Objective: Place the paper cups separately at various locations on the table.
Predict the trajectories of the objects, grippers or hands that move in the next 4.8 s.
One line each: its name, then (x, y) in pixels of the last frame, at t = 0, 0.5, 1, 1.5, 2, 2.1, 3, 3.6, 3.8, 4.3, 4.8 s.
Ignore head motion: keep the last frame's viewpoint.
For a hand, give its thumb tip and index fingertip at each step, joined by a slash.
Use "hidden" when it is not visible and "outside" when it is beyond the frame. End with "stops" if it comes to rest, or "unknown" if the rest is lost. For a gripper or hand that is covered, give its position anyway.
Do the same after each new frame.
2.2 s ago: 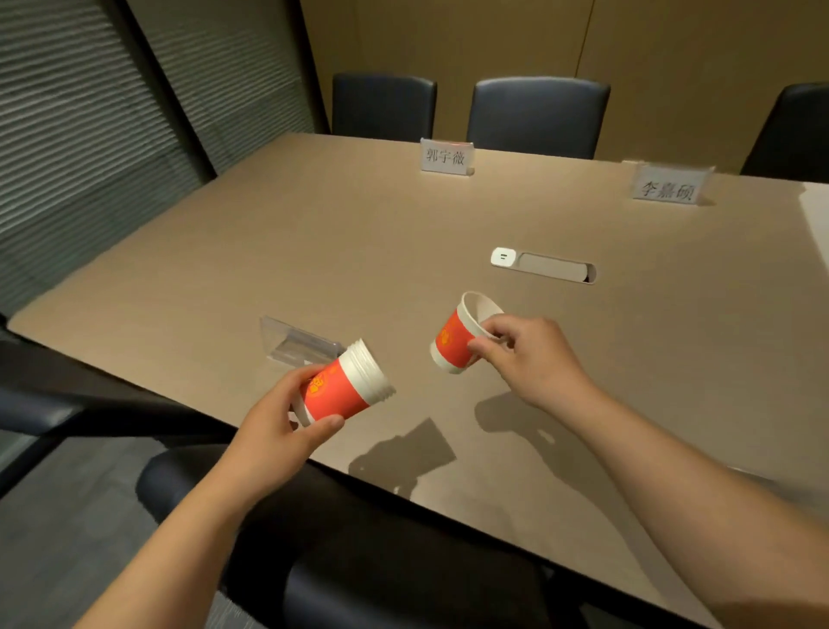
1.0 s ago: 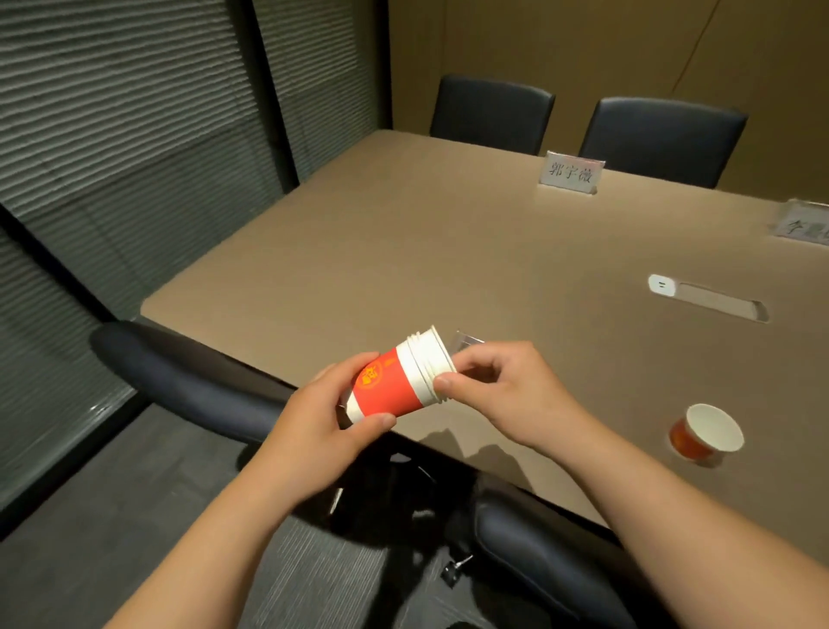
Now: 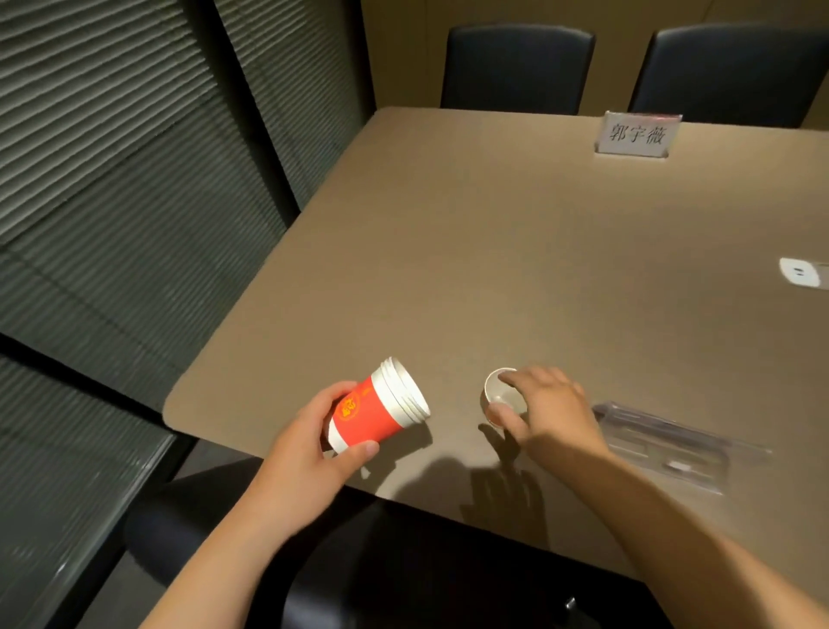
stack of red paper cups (down to one cup): (377, 409) (148, 369) outside (111, 142) (235, 71) (257, 55) outside outside outside outside outside
red and white paper cup: hidden hidden hidden hidden hidden hidden hidden hidden outside outside (557, 119)
left hand: (371, 448)/(366, 389) (140, 415)/(124, 351) outside (84, 161)/(105, 138) (220, 77)/(242, 68) (240, 56)/(263, 47) outside outside outside outside (639, 8)/outside
right hand: (489, 402)/(496, 378) (177, 374)/(169, 382) outside (125, 146)/(121, 149) (242, 79)/(228, 70) (267, 65)/(256, 59) outside outside outside outside (566, 75)/(563, 84)

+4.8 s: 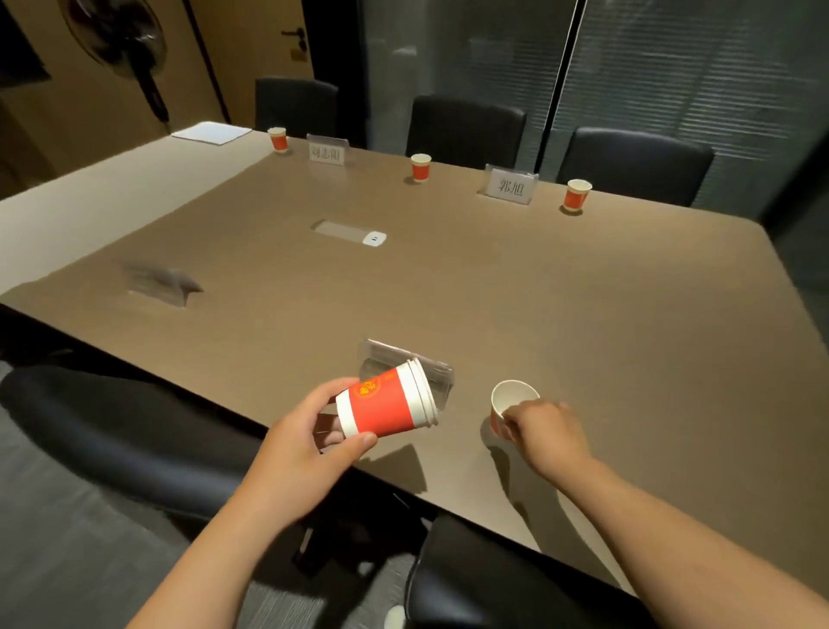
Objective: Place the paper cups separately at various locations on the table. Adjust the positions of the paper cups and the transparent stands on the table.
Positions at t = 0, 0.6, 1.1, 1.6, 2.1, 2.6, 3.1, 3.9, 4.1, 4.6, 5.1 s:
stack of red paper cups (down to one cup): (386, 402) (364, 344) (157, 333) (55, 293) (122, 256) (47, 231) outside (38, 222) (41, 221) (79, 236) (77, 237)
red and white paper cup: hidden hidden (262, 338) (281, 331) (337, 345) stops
left hand: (366, 441)/(369, 394) (349, 386)/(354, 339) (170, 377)/(171, 327) (85, 337)/(84, 293) (133, 295)/(148, 265) (81, 280)/(86, 243) outside (17, 243)/(32, 222) (68, 251)/(80, 229) (92, 264)/(119, 246) (93, 262)/(115, 245)
right hand: (516, 423)/(513, 429) (423, 349)/(409, 345) (212, 343)/(222, 344) (236, 329)/(240, 334) (297, 346)/(304, 338) (95, 259)/(89, 258) outside/(1, 261) (65, 251)/(76, 235) (107, 248)/(121, 228) (141, 267)/(148, 263) (141, 268)/(147, 264)

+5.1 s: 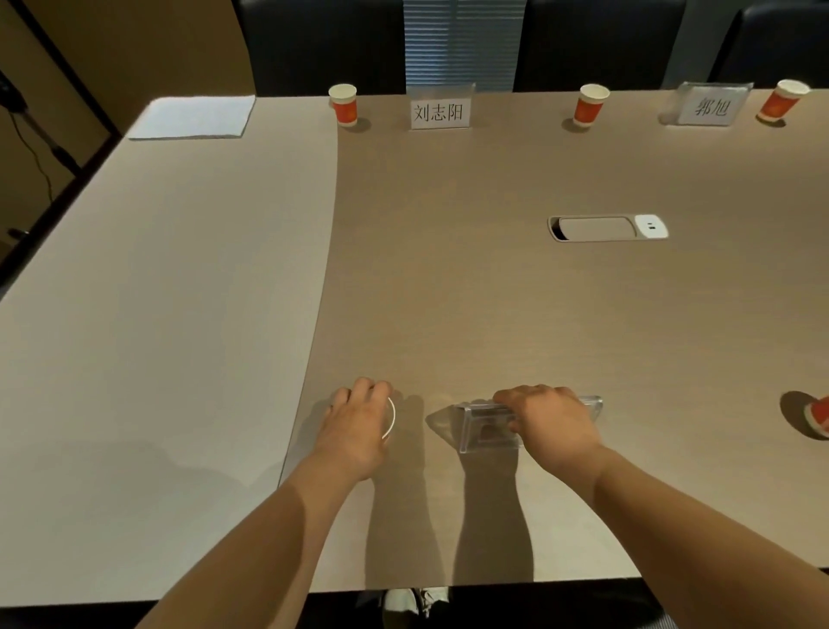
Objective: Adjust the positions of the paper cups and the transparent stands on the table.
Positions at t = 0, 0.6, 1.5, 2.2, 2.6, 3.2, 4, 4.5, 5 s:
stack of red paper cups (down to one cup): (381, 418) (362, 417) stops
red and white paper cup: (819, 415) (819, 415) outside (811, 408) (827, 404) stops
transparent name stand (李嘉硕): (525, 423) (545, 418) (524, 419) stops
left hand: (380, 437)/(391, 391) (582, 451)/(597, 389) outside outside outside outside outside outside outside
right hand: (517, 418)/(500, 404) (657, 462)/(643, 409) outside outside outside outside outside outside outside

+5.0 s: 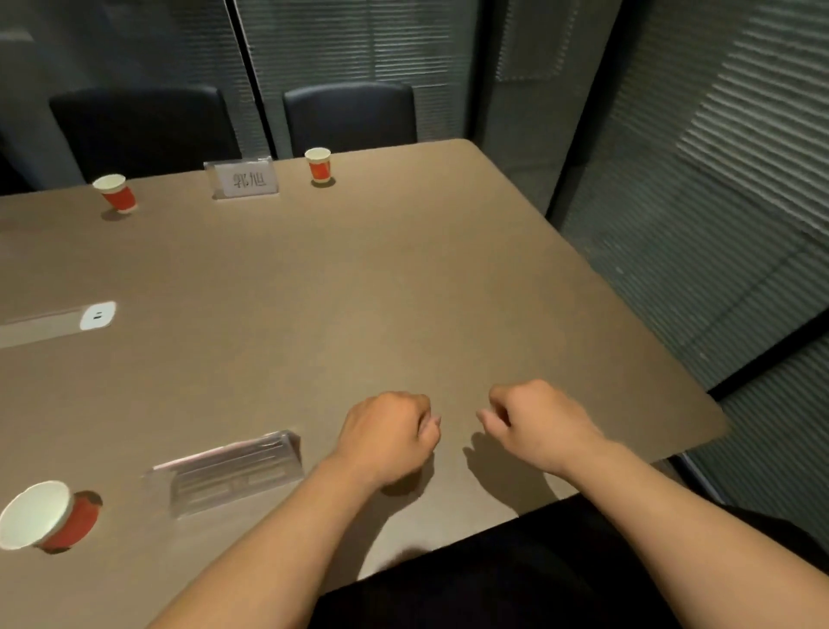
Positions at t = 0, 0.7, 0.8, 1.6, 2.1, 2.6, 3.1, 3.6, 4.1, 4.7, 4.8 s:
left hand: (438, 415)/(414, 428) (778, 307)/(754, 324) (757, 279)/(736, 295) (630, 124)/(624, 140) (519, 52)/(514, 66) (435, 38)/(436, 44) (347, 38)/(352, 44) (267, 51)/(277, 58) (255, 89)/(266, 92) (283, 132)/(297, 136) (289, 140)/(311, 148)
right hand: (478, 407)/(507, 422) outside (814, 290)/outside (646, 134)/(660, 139) (537, 62)/(549, 66) (452, 39)/(460, 40) (363, 31)/(371, 27) (273, 49)/(275, 47) (244, 78)/(238, 80) (243, 137)/(246, 145) (239, 147)/(245, 155)

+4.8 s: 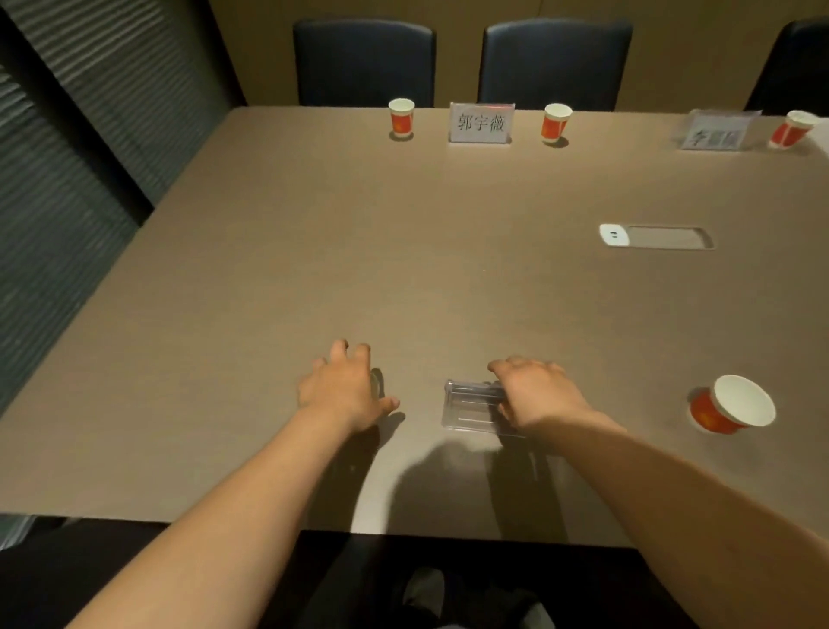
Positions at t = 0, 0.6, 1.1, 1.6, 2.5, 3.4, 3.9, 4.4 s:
red and white paper cup: (732, 405) (732, 405) (732, 405) (732, 405) (687, 418) (674, 415) stops
red and white paper cup: (372, 384) (375, 394) (347, 389) (347, 389) (347, 389) hidden hidden hidden
transparent name stand (郭旭): (492, 407) (494, 417) (496, 407) (532, 412) (535, 402) (691, 444) hidden hidden
left hand: (400, 401)/(364, 351) (379, 422)/(385, 363) (430, 411)/(428, 345) (584, 418)/(600, 376) (538, 408)/(552, 384) outside outside outside
right hand: (508, 400)/(493, 371) (512, 414)/(491, 394) (523, 394)/(508, 364) (735, 425)/(710, 396) (722, 432)/(686, 395) outside outside outside

